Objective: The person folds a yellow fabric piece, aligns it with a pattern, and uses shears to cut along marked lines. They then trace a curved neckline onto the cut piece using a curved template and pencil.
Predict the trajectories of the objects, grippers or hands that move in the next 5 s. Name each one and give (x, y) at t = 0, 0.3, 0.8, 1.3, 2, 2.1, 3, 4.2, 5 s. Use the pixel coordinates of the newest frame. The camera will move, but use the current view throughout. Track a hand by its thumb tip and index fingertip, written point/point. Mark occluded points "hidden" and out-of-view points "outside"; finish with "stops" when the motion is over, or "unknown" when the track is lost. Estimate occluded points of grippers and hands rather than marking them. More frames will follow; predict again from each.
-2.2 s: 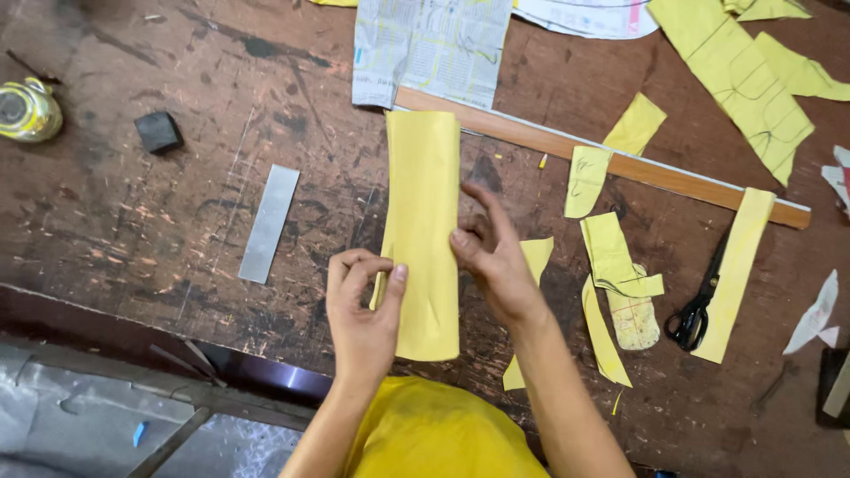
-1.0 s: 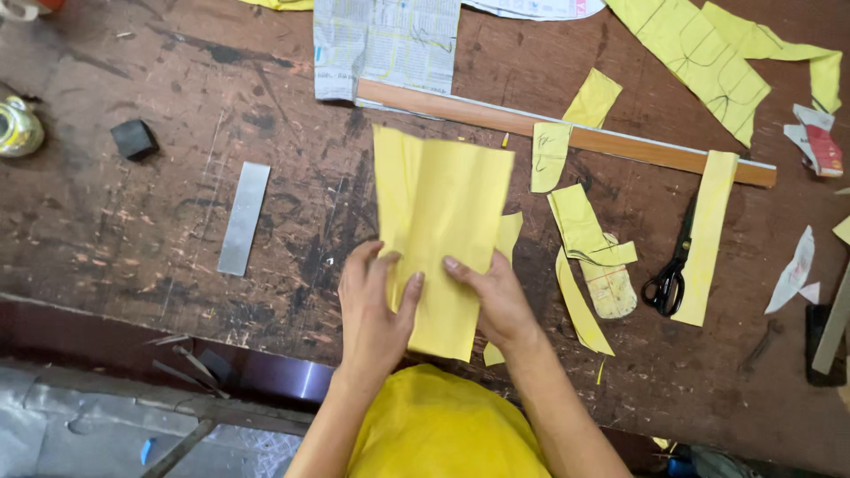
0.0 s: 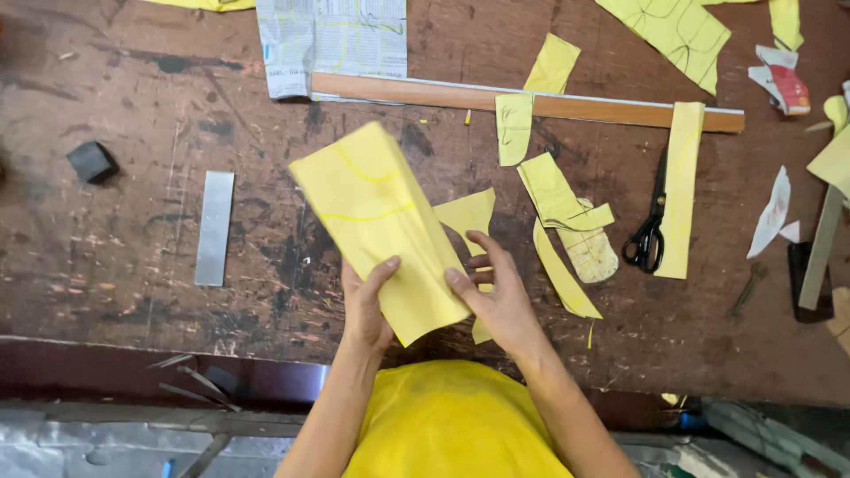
folded yellow rectangular sheet with curved marks: (381, 232) (353, 222) (342, 225) (376, 220) (380, 256) (379, 255) (389, 247) (393, 255) (388, 180)
left hand: (395, 258)/(370, 224) (363, 258)/(339, 229) (360, 263)/(333, 228) (343, 240)/(331, 215) (378, 256)/(386, 225) (400, 264)/(413, 237) (390, 246)/(397, 212) (381, 217)/(403, 205) (370, 246)/(347, 195)
right hand: (454, 275)/(474, 238) (463, 275)/(441, 294) (486, 259)/(500, 244) (418, 274)/(416, 270) (411, 286)/(409, 257) (410, 285)/(411, 256) (423, 311)/(427, 278) (437, 288)/(441, 285) (363, 141)/(354, 145)

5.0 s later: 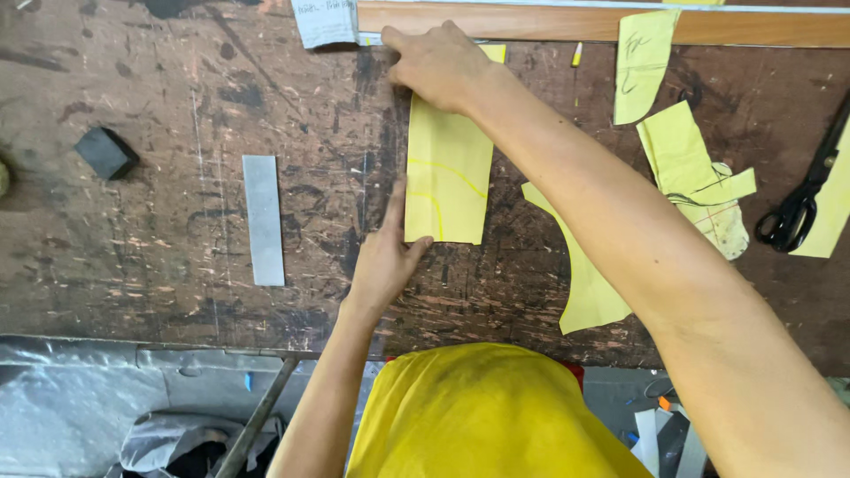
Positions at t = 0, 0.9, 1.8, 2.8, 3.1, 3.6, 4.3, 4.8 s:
curved pointed yellow scrap: (672, 263) (672, 263) (672, 263) (666, 227) (663, 226) (668, 230) (663, 265) (653, 265)
left hand: (430, 239)/(396, 172) (418, 237)/(434, 186) (418, 250)/(430, 191) (417, 251)/(438, 189) stops
right hand: (414, 82)/(401, 87) (475, 220)/(479, 179) (542, 251)/(607, 215) (668, 257)/(701, 232) (675, 259)/(703, 240) (681, 263)/(714, 237) (670, 285)/(678, 262) (654, 279)/(679, 264)

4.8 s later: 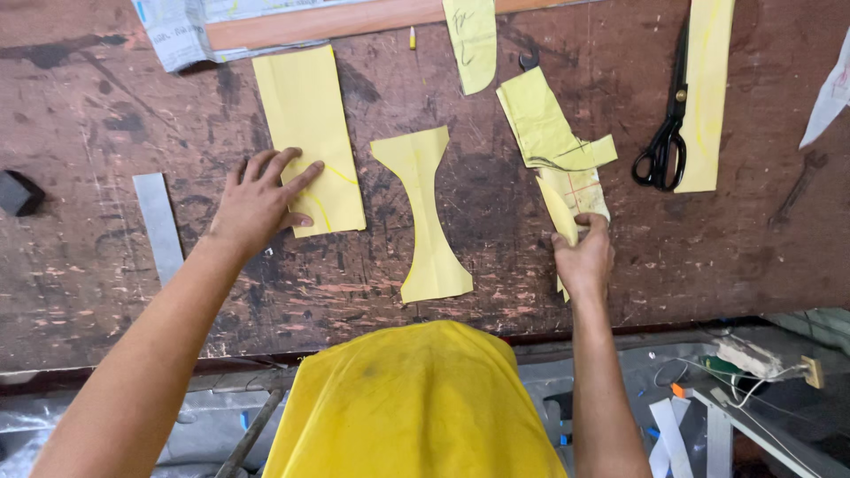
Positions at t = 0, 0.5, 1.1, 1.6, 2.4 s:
hourglass-shaped yellow cutout: (424, 215) (424, 215) (402, 207) (421, 185) (786, 108)
curved pointed yellow scrap: (562, 223) (429, 192) (406, 183) hidden hidden
left hand: (310, 226)/(320, 163) (304, 222)/(315, 158) (300, 214)/(309, 149) (299, 207)/(308, 145) (321, 170)/(322, 112)
right hand: (556, 234)/(580, 217) (421, 209)/(442, 190) (403, 207)/(427, 195) (417, 188)/(436, 164) (788, 82)/(830, 53)

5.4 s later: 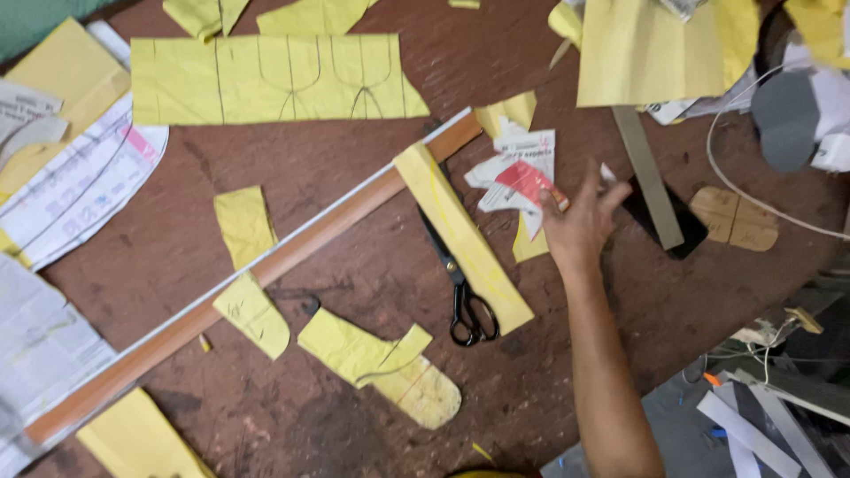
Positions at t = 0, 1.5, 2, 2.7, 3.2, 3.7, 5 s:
L-shaped yellow pattern piece: (356, 351) (335, 344) (365, 324) (266, 316) (220, 313) (230, 237) (324, 26)
small rounded yellow piece with handwriting: (252, 315) (252, 315) (252, 315) (218, 311) hidden hidden hidden
large yellow panel with black pattern lines: (272, 80) (272, 80) (272, 80) (272, 80) (272, 80) (272, 80) (281, 62)
bent yellow offcut strip: (316, 16) (316, 16) (316, 16) (316, 16) (316, 16) (316, 16) outside
red and white printed paper scrap: (518, 179) (526, 151) stops
left hand: outside/(187, 436) outside/(163, 477) outside outside/(152, 475) outside/(154, 472) outside/(186, 448) unknown
right hand: (538, 201)/(586, 167) (338, 343)/(337, 316) (377, 330)/(366, 308) (231, 321)/(249, 285) (227, 289)/(234, 266) (226, 218)/(240, 169) (313, 28)/outside

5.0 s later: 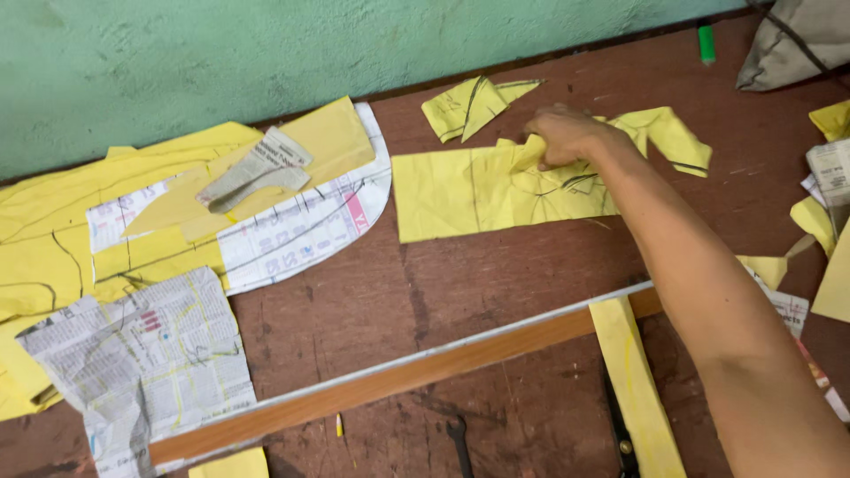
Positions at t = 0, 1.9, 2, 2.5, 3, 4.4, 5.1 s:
folded yellow rectangular sheet with curved marks: (231, 466) (231, 466) (231, 466) (231, 466) (231, 466) outside outside
L-shaped yellow pattern piece: (551, 173) (787, 342) (786, 344) (801, 304) (762, 320) (762, 320) hidden
large yellow panel with black pattern lines: (498, 190) (728, 321) (699, 313) (720, 275) (704, 300) stops
long folded yellow strip: (637, 394) (637, 394) (637, 394) (637, 394) (670, 412) outside outside
right hand: (538, 172)/(521, 134) (779, 335)/(807, 297) (766, 331)/(820, 286) (765, 298)/(792, 267) (669, 415)/(686, 394) outside outside

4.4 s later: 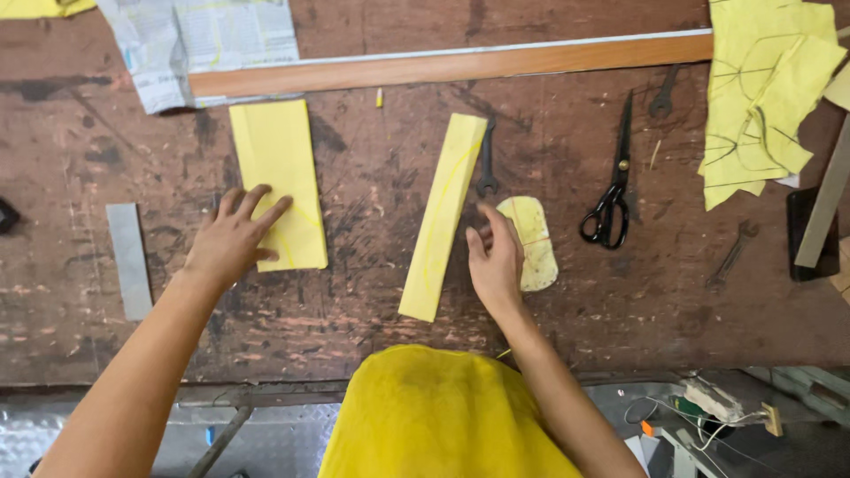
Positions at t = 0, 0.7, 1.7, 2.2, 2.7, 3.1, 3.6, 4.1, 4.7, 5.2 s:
folded yellow rectangular sheet with curved marks: (279, 185) (260, 184) (290, 185) stops
black tailor's shears: (615, 186) (615, 186) (615, 186) (615, 186) (615, 186) (620, 204) (625, 216) (564, 273) (314, 341) (311, 343)
left hand: (272, 261)/(289, 200) (268, 258)/(285, 196) (275, 264)/(274, 192) (271, 258)/(299, 228) (272, 257)/(295, 223) (273, 253)/(289, 209) (272, 258)/(295, 213) (264, 266)/(293, 212) (275, 256)/(303, 214) (280, 266)/(305, 224)
right hand: (466, 236)/(478, 209) (436, 229)/(451, 189) (325, 261)/(326, 220) (318, 256)/(321, 215) (469, 215)/(478, 198) (603, 234)/(616, 211) (609, 214)/(628, 202) (570, 270)/(569, 255) (336, 393)/(336, 375) (339, 394)/(331, 380)

